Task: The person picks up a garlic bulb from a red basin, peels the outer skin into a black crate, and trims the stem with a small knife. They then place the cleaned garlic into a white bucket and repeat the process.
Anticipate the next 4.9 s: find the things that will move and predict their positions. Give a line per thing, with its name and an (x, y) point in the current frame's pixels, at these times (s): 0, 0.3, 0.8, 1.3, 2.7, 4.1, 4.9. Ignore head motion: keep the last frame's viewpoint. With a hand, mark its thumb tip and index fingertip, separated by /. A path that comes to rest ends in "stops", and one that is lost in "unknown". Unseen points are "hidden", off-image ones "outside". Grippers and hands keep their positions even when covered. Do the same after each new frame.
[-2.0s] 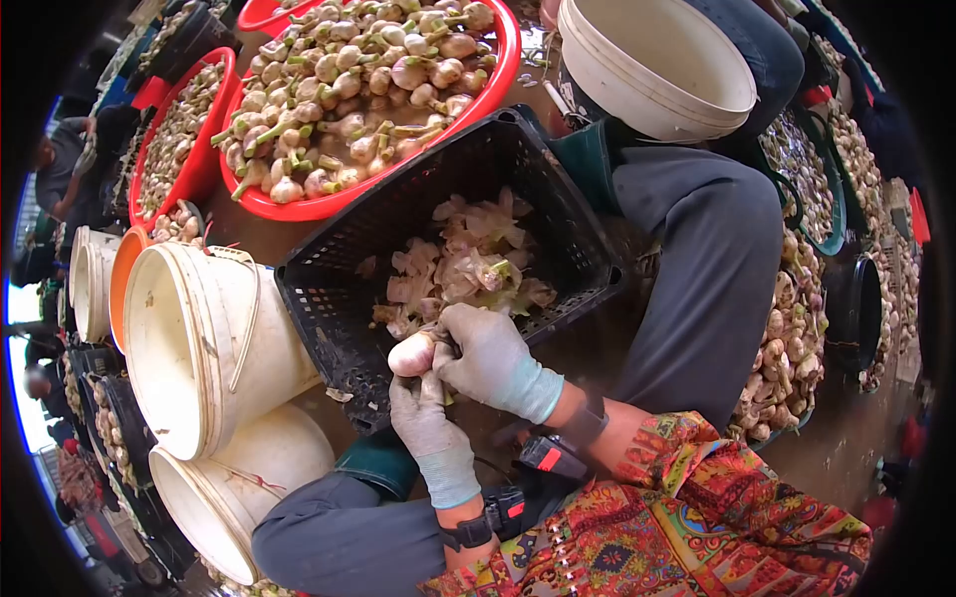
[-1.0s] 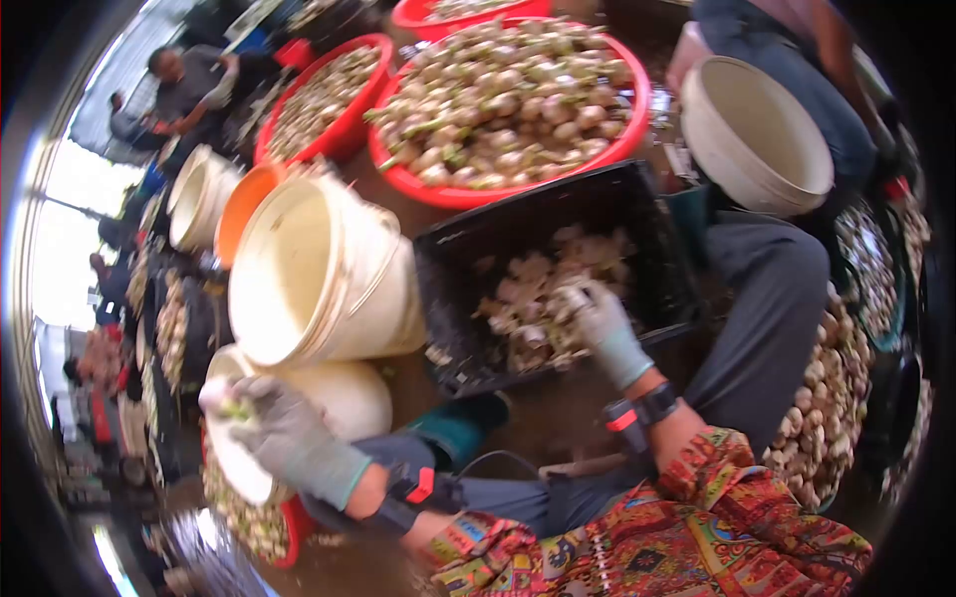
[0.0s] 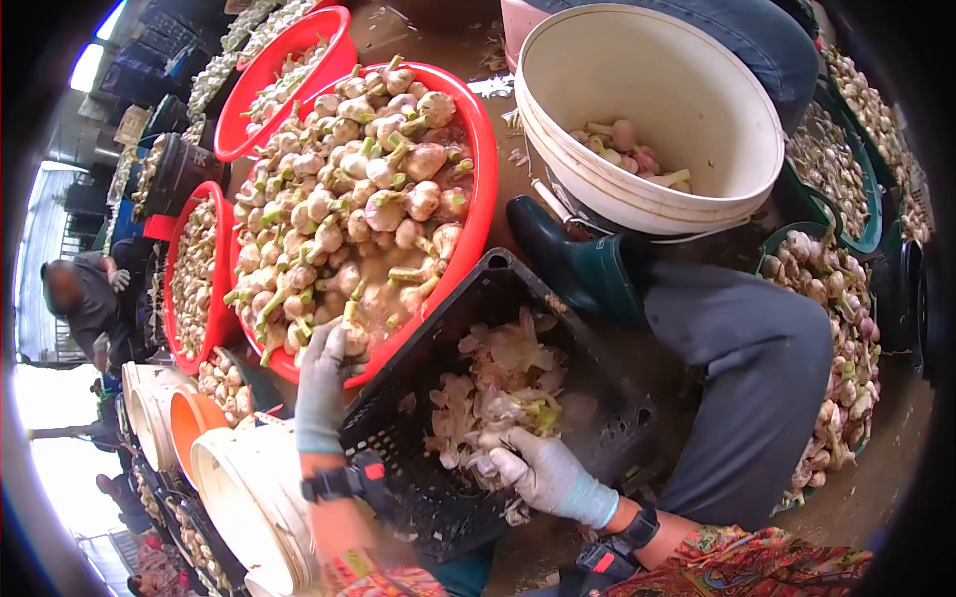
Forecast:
garlic bulb: (353, 336) (427, 525) (458, 563) (478, 555) (458, 540) (457, 541) (485, 527)
small knife: hidden (447, 520) (470, 545) (492, 527) (479, 513) (463, 515) hidden
left hand: (336, 325)/(349, 323) (386, 524)/(430, 513) (422, 563)/(457, 551) (440, 548)/(479, 531) (454, 552)/(440, 529) (452, 558)/(463, 536) (465, 552)/(492, 523)
right hand: (493, 456)/(489, 438) (479, 541)/(448, 505) (481, 547)/(471, 542) (496, 553)/(496, 537) (476, 531)/(479, 522) (469, 524)/(464, 508) (503, 489)/(508, 483)

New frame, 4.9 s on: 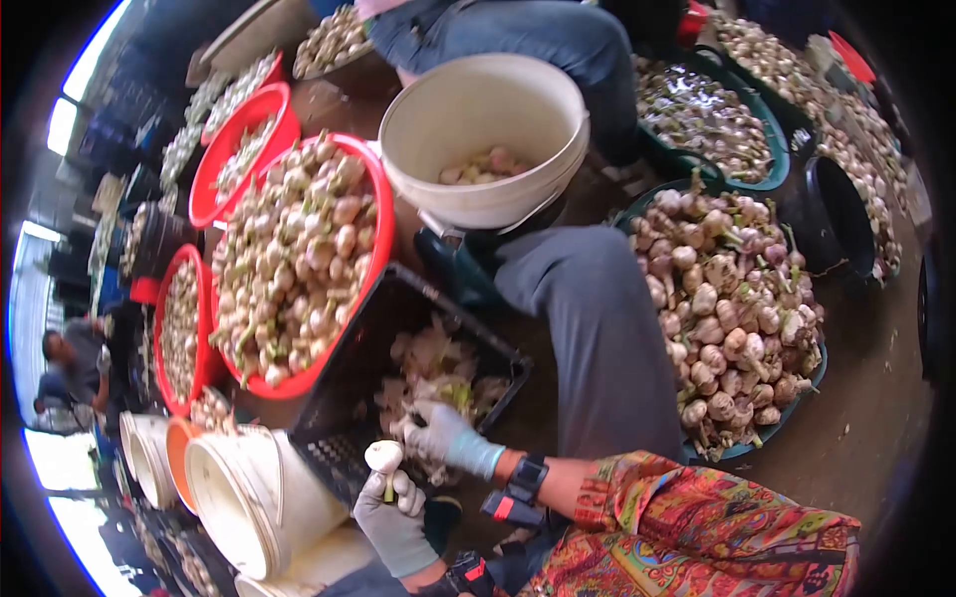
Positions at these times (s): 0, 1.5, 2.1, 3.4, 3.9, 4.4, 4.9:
garlic bulb: hidden (348, 433) (375, 505) (386, 483) (364, 506) (380, 481) (391, 475)
small knife: hidden (357, 414) (388, 490) (404, 426) (386, 479) (402, 443) (393, 435)
left hand: (369, 476)/(392, 456) (322, 440)/(342, 422) (354, 515)/(367, 496) (358, 498)/(375, 472) (347, 522)/(356, 494) (366, 502)/(370, 473) (402, 495)/(391, 470)
right hand: (398, 428)/(407, 429) (380, 441)/(368, 406) (392, 491)/(397, 501) (394, 437)/(392, 447) (380, 503)/(390, 486) (394, 459)/(396, 451) (381, 454)/(388, 444)

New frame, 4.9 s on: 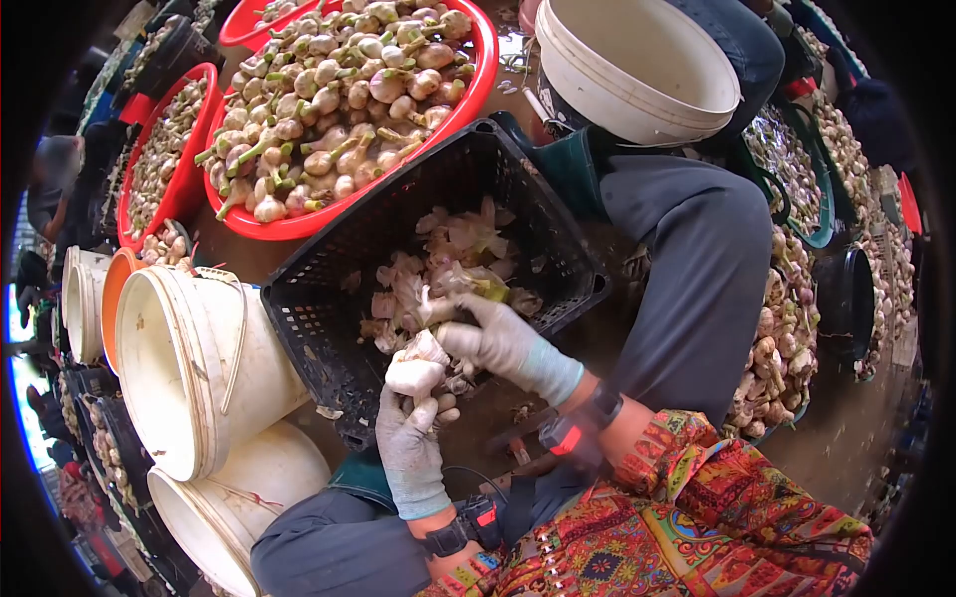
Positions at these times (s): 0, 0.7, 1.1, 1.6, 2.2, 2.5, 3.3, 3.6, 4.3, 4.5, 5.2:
garlic bulb: (415, 370) (413, 401) (370, 404) (200, 533) hidden hidden hidden hidden hidden hidden hidden
garlic bulb: hidden hidden hidden hidden hidden (337, 164) (385, 433) (388, 434) (394, 411) (395, 414) (408, 411)
small knife: (454, 315) (433, 354) hidden hidden hidden hidden (407, 419) (422, 422) (420, 396) (424, 384) (442, 334)
left hand: (430, 401)/(411, 363) (356, 399)/(396, 373) (318, 427)/(375, 382) (210, 572)/(186, 527) (349, 182)/(338, 171) (354, 161)/(347, 159) (353, 434)/(371, 405) (351, 434)/(373, 404) (366, 408)/(387, 388) (375, 401)/(402, 416) (405, 426)/(397, 388)
right hand: (437, 336)/(433, 327) (422, 384)/(414, 338) (437, 331)/(440, 332) (433, 353)/(435, 350) (443, 310)/(444, 314) (442, 297)/(438, 308) (424, 439)/(402, 407) (434, 411)/(426, 432) (415, 415)/(421, 395) (420, 421)/(432, 403) (424, 375)/(409, 380)

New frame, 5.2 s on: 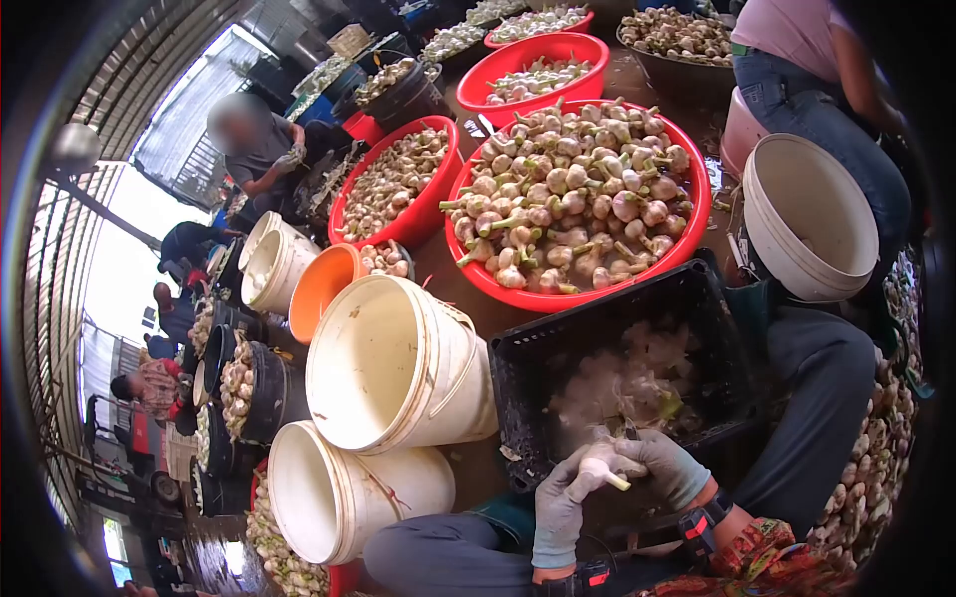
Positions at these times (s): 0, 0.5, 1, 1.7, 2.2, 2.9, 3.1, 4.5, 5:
garlic bulb: (596, 466) (571, 465) (588, 453) (576, 456) (574, 457) (586, 453) (585, 458) hidden hidden
garlic bulb: hidden hidden hidden hidden hidden hidden hidden (566, 254) (575, 441)
small knife: (645, 416) (668, 389) (611, 445) (592, 453) (609, 444) (630, 421) (631, 422) hidden hidden
left hand: (594, 473)/(592, 448) (544, 472)/(562, 445) (582, 459)/(577, 444) (585, 460)/(571, 451) (571, 461)/(565, 445) (573, 462)/(573, 439) (581, 469)/(578, 448) (577, 256)/(561, 245) (592, 444)/(562, 440)
right hand: (622, 442)/(606, 443) (661, 385)/(643, 390) (604, 456)/(611, 444) (590, 468)/(601, 453) (598, 455)/(598, 444) (614, 434)/(608, 431) (619, 434)/(607, 442) (646, 390)/(644, 391) (600, 466)/(596, 423)

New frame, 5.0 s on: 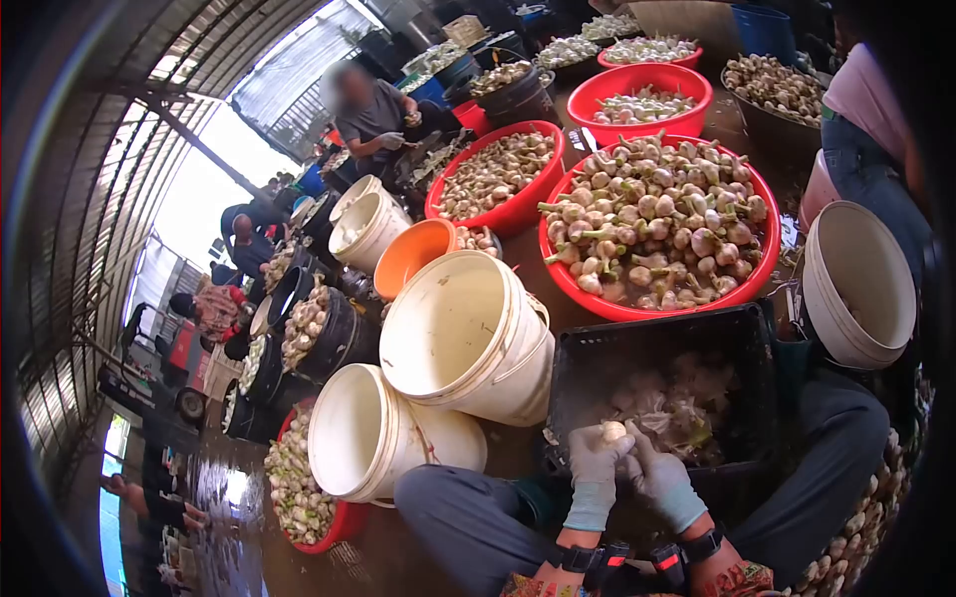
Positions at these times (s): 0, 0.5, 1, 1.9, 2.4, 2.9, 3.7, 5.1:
garlic bulb: (612, 433) (602, 451) (614, 454) (610, 444) (599, 451) (592, 451) (625, 438) (613, 435)
small knife: hidden hidden hidden hidden hidden (634, 433) (656, 438) (649, 436)
left hand: (626, 439)/(602, 430) (620, 454)/(595, 444) (615, 457)/(609, 442) (607, 440)/(618, 433) (585, 449)/(592, 432) (577, 454)/(587, 445) (609, 442)/(615, 432) (607, 450)/(608, 438)
right hand: (628, 459)/(635, 419) (626, 464)/(615, 468) (629, 461)/(626, 458) (631, 452)/(635, 436) (637, 457)/(647, 431) (620, 444)/(620, 445) (642, 443)/(648, 440) (634, 444)/(648, 421)

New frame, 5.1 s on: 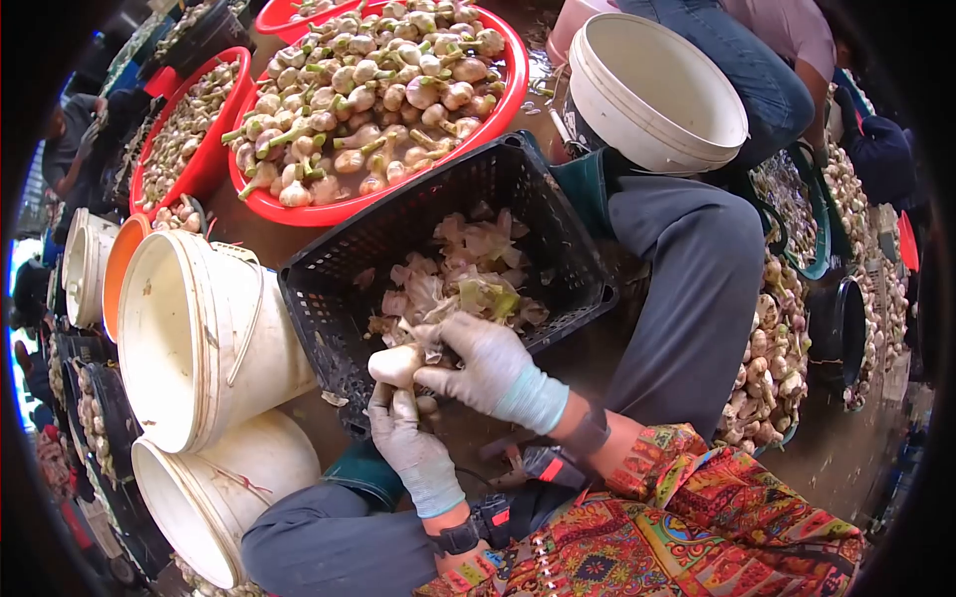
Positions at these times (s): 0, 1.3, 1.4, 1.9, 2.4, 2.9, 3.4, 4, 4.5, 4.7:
garlic bulb: (396, 366) (402, 366) (392, 375) (155, 521) hidden hidden hidden hidden hidden hidden
garlic bulb: hidden hidden hidden hidden (371, 178) (361, 199) (396, 398) (405, 398) (421, 398) (414, 391)
small knife: (438, 352) (475, 298) (483, 291) hidden hidden hidden (416, 377) (440, 378) hidden hidden
left hand: (399, 389)/(393, 371) (399, 395)/(407, 374) (394, 404)/(409, 386) (170, 550)/(145, 518) (377, 184)/(366, 172) (332, 175)/(364, 188) (354, 393)/(402, 389) (367, 383)/(417, 397) (403, 385)/(419, 378) (408, 393)/(414, 364)
right hand: (425, 373)/(427, 334) (461, 301)/(478, 293) (471, 295)/(485, 286) (461, 313)/(465, 302) (446, 307)/(454, 306) (462, 285)/(462, 240) (433, 400)/(411, 375) (452, 384)/(453, 393) (438, 384)/(439, 370) (431, 371)/(425, 357)

